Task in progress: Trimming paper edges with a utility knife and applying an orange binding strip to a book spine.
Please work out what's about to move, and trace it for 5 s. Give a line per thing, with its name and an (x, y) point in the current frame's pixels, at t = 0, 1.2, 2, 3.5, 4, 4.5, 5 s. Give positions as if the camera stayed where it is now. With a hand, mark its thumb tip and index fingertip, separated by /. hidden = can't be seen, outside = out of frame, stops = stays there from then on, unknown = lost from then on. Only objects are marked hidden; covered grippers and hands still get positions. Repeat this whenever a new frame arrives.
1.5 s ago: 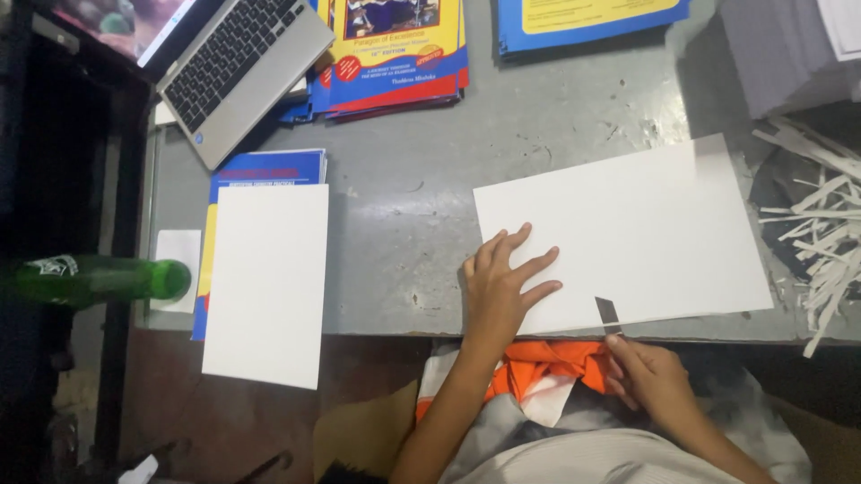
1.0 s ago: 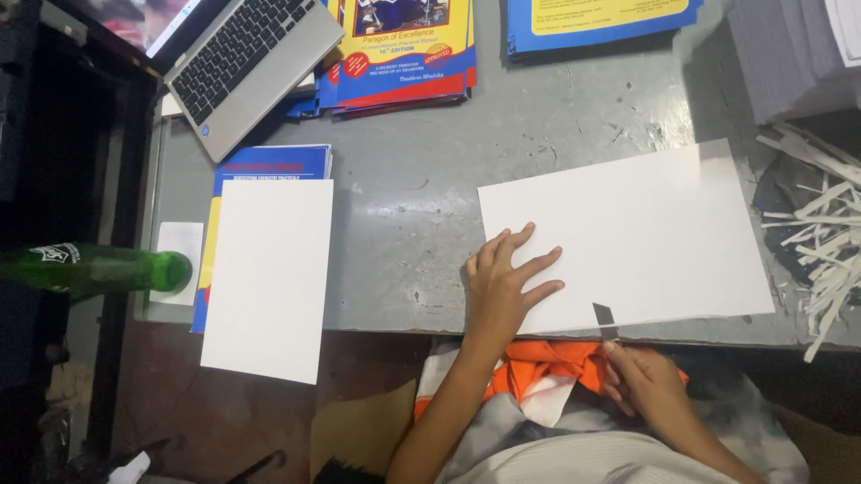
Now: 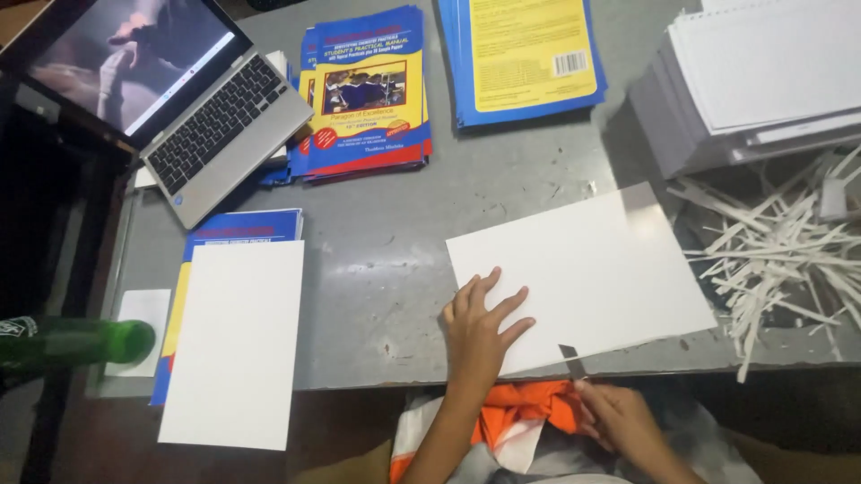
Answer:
utility knife with dark red handle: (581, 382) (564, 379) (553, 379) (542, 378) (533, 379) (533, 382) (518, 379)
left hand: (530, 325)/(526, 294) (529, 325)/(525, 295) (527, 322)/(523, 295) (498, 324)/(486, 280) stops
right hand: (577, 384)/(593, 425) (558, 380)/(573, 421) (546, 376)/(563, 421) (537, 380)/(559, 423) (526, 379)/(546, 423) (528, 387)/(548, 429) (512, 380)/(531, 421)

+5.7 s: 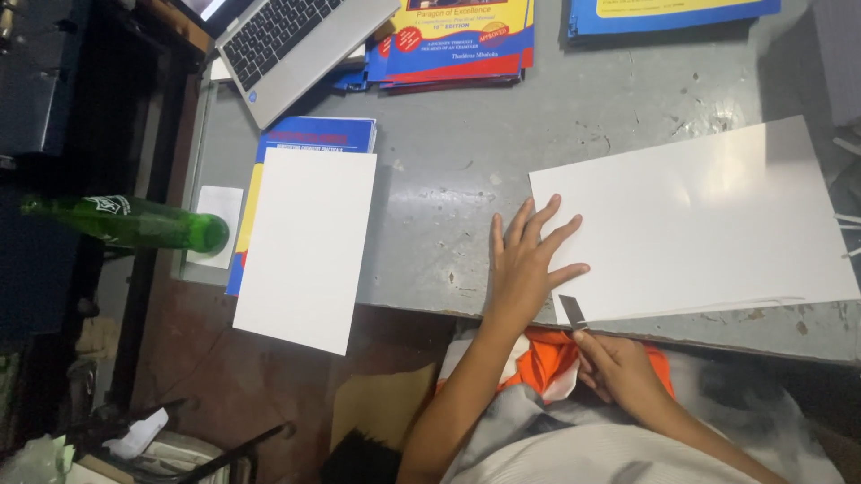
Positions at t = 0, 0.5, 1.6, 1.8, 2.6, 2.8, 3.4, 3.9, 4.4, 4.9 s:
utility knife with dark red handle: (581, 331) (586, 331) (573, 330) (570, 331) (718, 316) (807, 311) outside outside outside outside
front cover sheet with photo and white reverse: (690, 225) (689, 221) (689, 220) (690, 220) (699, 233) (695, 231) (680, 236) (790, 260) (790, 260) (797, 268)
thin trimmed paper strip: hidden hidden hidden hidden (694, 310) (705, 308) (679, 307) (802, 251) outside hidden
left hand: (586, 268)/(580, 219) (586, 267)/(579, 218) (588, 268)/(577, 219) (588, 267)/(579, 218) (594, 343)/(589, 319) (592, 338)/(592, 317) (584, 333)/(584, 328) (688, 308)/(697, 295) outside (797, 196)/(811, 175)
right hand: (575, 331)/(593, 375) (580, 335)/(600, 379) (568, 332)/(588, 374) (567, 334)/(588, 375) (702, 315)/(708, 356) (782, 304)/(780, 352) outside outside outside outside

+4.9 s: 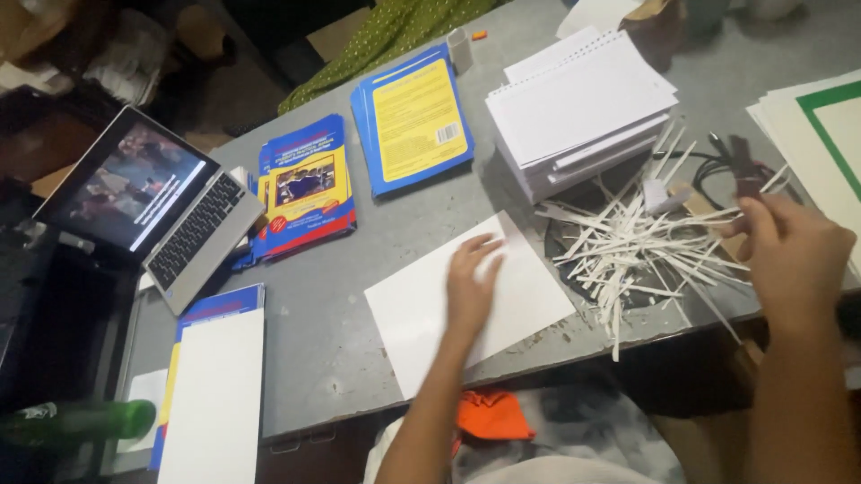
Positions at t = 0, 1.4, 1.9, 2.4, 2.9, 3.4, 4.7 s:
utility knife with dark red handle: (748, 183) (504, 283) (496, 284) (488, 285) (461, 291) stops
front cover sheet with photo and white reverse: (467, 302) (438, 315) (316, 292) (321, 317) (353, 329) (379, 345) (387, 320)
orange and white cloth: (487, 417) (487, 417) (487, 417) (487, 417) (468, 444) (413, 397) (356, 381)
left hand: (498, 256)/(502, 242) (409, 408)/(407, 387) (256, 411)/(252, 409) (275, 407)/(280, 398) (294, 407)/(299, 398) (306, 391)/(281, 395) (368, 399)/(363, 384)
right hand: (747, 209)/(741, 198) (560, 286)/(556, 277) (583, 254)/(576, 249) (561, 293)/(577, 249) (518, 437)/(519, 429) (425, 348)/(420, 339) (327, 336)/(296, 324)

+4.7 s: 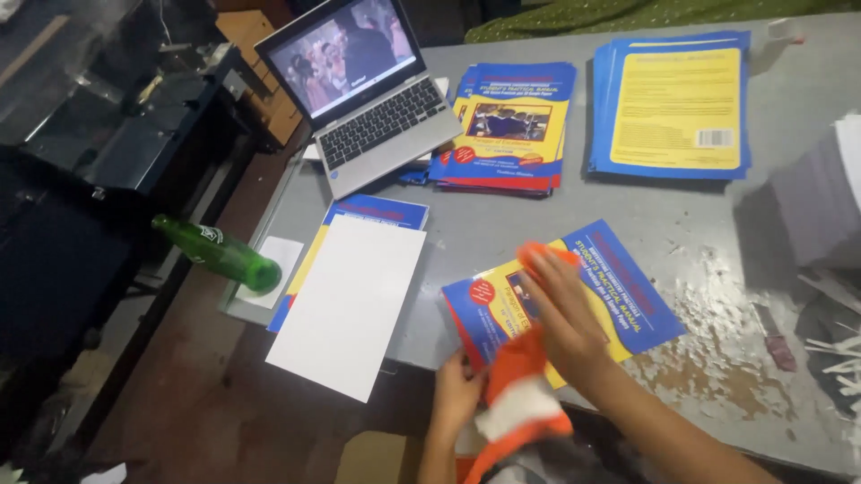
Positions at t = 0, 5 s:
front cover sheet with photo and white reverse: (562, 307) (499, 127)
back cover sheet with barcode and white reverse: (347, 304) (395, 275)
left hand: (489, 368)/(486, 350) (332, 358)/(315, 358)

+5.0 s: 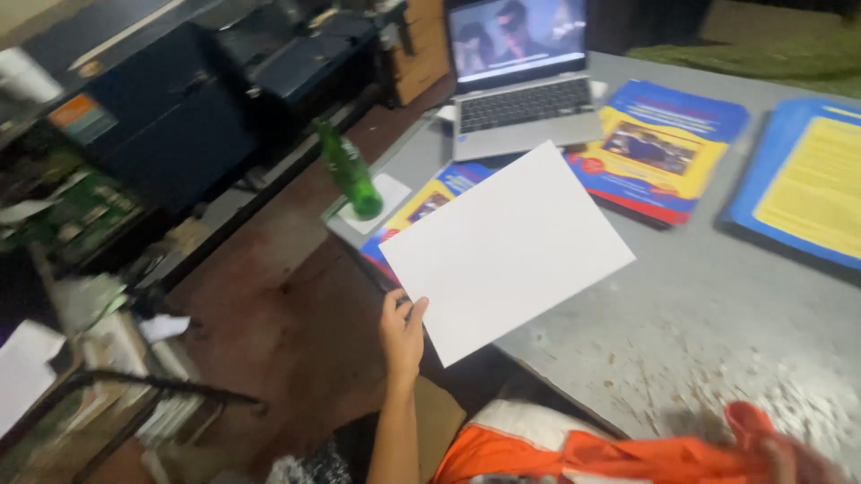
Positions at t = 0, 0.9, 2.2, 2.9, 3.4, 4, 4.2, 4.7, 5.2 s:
back cover sheet with barcode and white reverse: (504, 250) (684, 378) (700, 387) (700, 387) (687, 367) (715, 369) (720, 363) (717, 367) (718, 371)
orange and white cloth: hidden (724, 460) (588, 474) outside (787, 434) (698, 398) (634, 375) (684, 373) (684, 413)
left hand: (423, 300)/(407, 294) (594, 374)/(587, 337) (549, 456)/(532, 453) (652, 431)/(662, 421) (602, 379)/(609, 347) (598, 378)/(597, 338) (597, 378)/(588, 353) (598, 380)/(601, 336) (595, 378)/(601, 335)

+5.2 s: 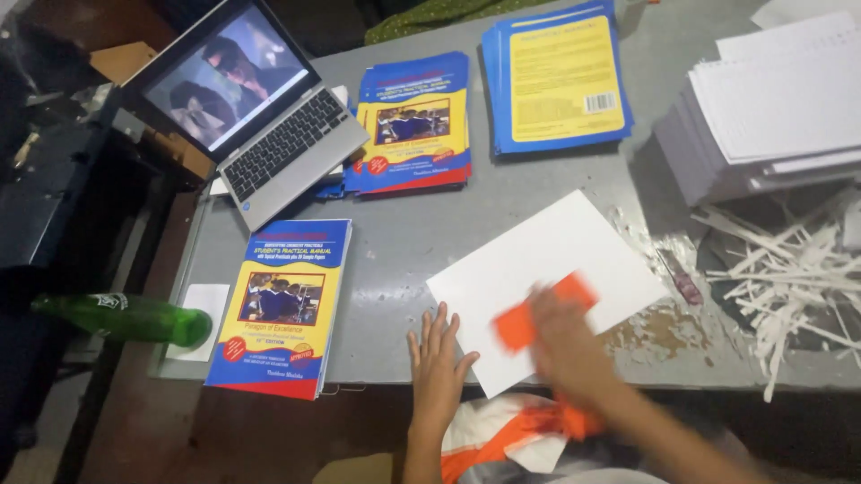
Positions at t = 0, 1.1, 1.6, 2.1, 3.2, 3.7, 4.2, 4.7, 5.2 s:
back cover sheet with barcode and white reverse: (546, 289) (550, 314) (547, 286) (533, 288) (531, 102) (550, 82) (544, 104) stops
orange and white cloth: (549, 336) (582, 403) (661, 333) (544, 368) (604, 327) (598, 322) (600, 347) (589, 354) (589, 352)
left hand: (475, 356)/(458, 316) (478, 388)/(485, 358) (449, 340)/(454, 349) (467, 344)/(461, 338) (498, 166)/(477, 169) (539, 142)/(529, 152) (489, 202)/(491, 203) (326, 368)/(297, 350) (309, 369)/(314, 367)
right hand: (536, 344)/(536, 297) (620, 380)/(603, 370) (723, 321)/(717, 280) (470, 346)/(453, 313) (626, 334)/(597, 310) (614, 339)/(597, 314) (627, 341)/(590, 323) (619, 343)/(584, 323) (607, 342)/(584, 324)

